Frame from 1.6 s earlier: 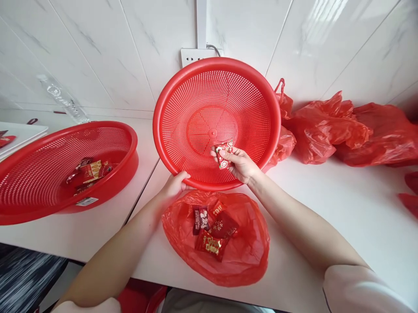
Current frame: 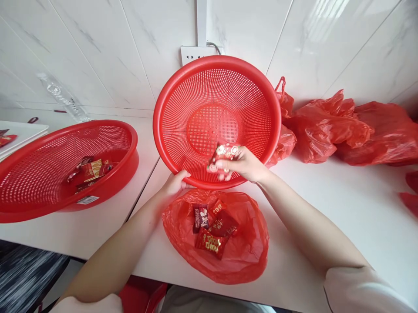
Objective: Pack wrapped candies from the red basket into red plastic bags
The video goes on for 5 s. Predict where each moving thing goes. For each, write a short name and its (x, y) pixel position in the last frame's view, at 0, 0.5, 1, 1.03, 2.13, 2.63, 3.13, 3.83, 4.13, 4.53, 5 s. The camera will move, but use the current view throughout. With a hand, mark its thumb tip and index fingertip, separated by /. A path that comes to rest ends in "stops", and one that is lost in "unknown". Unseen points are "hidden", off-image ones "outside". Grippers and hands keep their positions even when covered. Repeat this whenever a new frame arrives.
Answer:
red perforated plastic basket: (217, 123) (193, 126) (223, 73) (224, 70) (29, 200) (34, 198) (43, 173) stops
red perforated plastic basket: (65, 169) (65, 169) (43, 173) (44, 172) hidden (195, 135) (195, 135) (198, 132) stops
red plastic bag with candies: (216, 236) (216, 236) (216, 236) (216, 236) (216, 236) (216, 236) (216, 236) (217, 221) (218, 208) (221, 183) (221, 188)
dark red flower-print candy packet: (223, 159) (198, 214) (198, 214) (198, 214) (198, 214) (198, 214) (198, 214) (198, 214) (204, 209) (214, 188) (210, 191)
left hand: (191, 177)/(200, 178) (177, 165)/(179, 162) (136, 156)/(119, 131) (133, 156)/(113, 135) unknown
right hand: (216, 166)/(211, 164) (216, 174)/(208, 161) (274, 129)/(285, 117) (276, 130)/(289, 116) (165, 204)/(164, 189) (105, 198)/(106, 188) (119, 187)/(87, 163) (267, 218)/(279, 229) (292, 196)/(277, 197) (288, 168)/(272, 171) (272, 199)/(250, 168)

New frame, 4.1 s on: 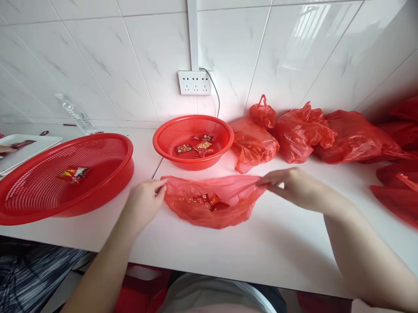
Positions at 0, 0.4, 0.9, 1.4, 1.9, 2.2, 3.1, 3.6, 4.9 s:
red plastic bag with candies: (212, 202) (214, 180) (215, 185) (221, 167) (226, 189) (221, 191) (223, 181) (222, 176) (242, 177)
dark red flower-print candy packet: (199, 200) (206, 182) (204, 186) hidden hidden hidden hidden hidden hidden
left hand: (166, 188)/(171, 183) (178, 166)/(179, 157) (193, 203)/(196, 177) (200, 143)/(202, 149) (233, 181)/(235, 176) (227, 166)/(224, 180) (227, 171)/(230, 171) (214, 163)/(218, 167) (213, 171)/(207, 175)
right hand: (268, 186)/(258, 188) (264, 164)/(253, 168) (253, 190)/(237, 167) (242, 137)/(246, 149) (221, 176)/(217, 177) (228, 170)/(219, 166) (233, 183)/(228, 184) (227, 165)/(216, 158) (236, 179)/(229, 168)

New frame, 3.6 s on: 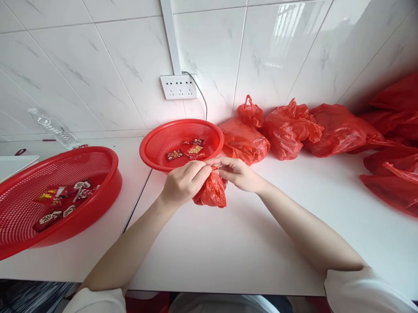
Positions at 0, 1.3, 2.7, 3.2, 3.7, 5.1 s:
red plastic bag with candies: (211, 189) (227, 189) (363, 171) stops
empty red plastic bag: (250, 114) (250, 114) (231, 117) (253, 238) (239, 200) (214, 207)
left hand: (204, 172)/(209, 175) (204, 180)/(199, 184) (196, 167)/(196, 152) (232, 220)/(225, 188) unknown
right hand: (217, 173)/(206, 166) (229, 186)/(221, 174) (254, 120)/(248, 119) (228, 154)/(227, 154) (277, 135)/(255, 146) (230, 212)/(210, 197)

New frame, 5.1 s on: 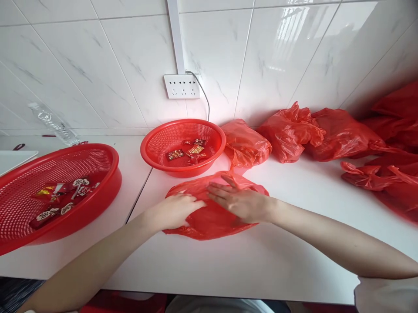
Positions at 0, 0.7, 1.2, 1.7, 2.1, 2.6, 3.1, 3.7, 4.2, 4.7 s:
red perforated plastic basket: (183, 147) (183, 147) (183, 147) (183, 141) (200, 139) (192, 133) (198, 139) (200, 144) (199, 147) (200, 147)
empty red plastic bag: (216, 209) (200, 214) (203, 211) stops
dark red flower-print candy packet: (175, 154) (175, 154) (175, 154) (175, 154) (187, 169) (187, 183) (203, 162) (213, 162) (203, 169) (212, 168)
left hand: (186, 219)/(205, 209) (203, 200)/(204, 184) (171, 169)/(181, 176) (180, 181)/(182, 178) (188, 192)/(194, 187) (183, 191)/(186, 188) (184, 190)/(191, 186) (176, 179)/(186, 177) (176, 179)/(183, 177) (177, 180)/(184, 180)
right hand: (230, 213)/(211, 198) (220, 224)/(202, 196) (223, 206)/(214, 185) (214, 151)/(206, 143) (187, 184)/(185, 167) (185, 196)/(187, 183) (206, 152)/(204, 154) (223, 134)/(213, 160) (199, 159)/(191, 167) (199, 154)/(212, 171)

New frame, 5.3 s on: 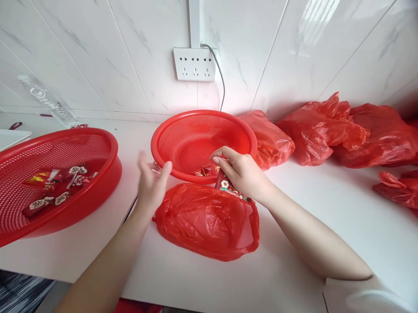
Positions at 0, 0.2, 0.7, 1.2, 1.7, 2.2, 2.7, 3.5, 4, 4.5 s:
dark red flower-print candy packet: (229, 185) (222, 194) (211, 187) (210, 189) (201, 213) (208, 208) (217, 202) hidden hidden hidden
left hand: (169, 164)/(151, 150) (198, 193)/(197, 189) (200, 189)/(202, 197) (213, 201)/(214, 206) (209, 207)/(216, 191) unknown
right hand: (216, 158)/(213, 163) (209, 170)/(206, 170) (226, 186)/(224, 199) (218, 197)/(219, 221) (227, 200)/(224, 215) unknown

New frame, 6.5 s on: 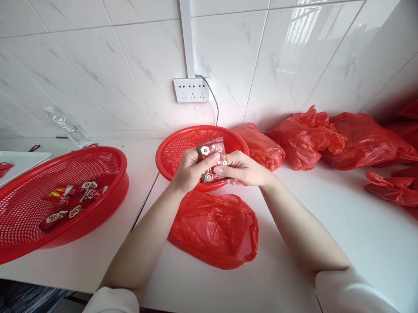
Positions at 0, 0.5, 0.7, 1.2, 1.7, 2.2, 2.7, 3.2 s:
dark red flower-print candy packet: (213, 160) (222, 150) (224, 157) (221, 161) (214, 164) (220, 167) (228, 158) (216, 150)
left hand: (221, 154)/(221, 166) (222, 156)/(222, 163) (224, 158)/(222, 169) (222, 155)/(217, 168) (216, 148)/(207, 163) (223, 157)/(216, 165) (221, 155)/(211, 170) (214, 145)/(214, 162)
right hand: (218, 171)/(220, 181) (220, 160)/(220, 169) (223, 153)/(220, 167) (222, 146)/(231, 164) (215, 160)/(226, 177) (226, 182)/(222, 183) (238, 158)/(238, 160) (220, 154)/(219, 170)

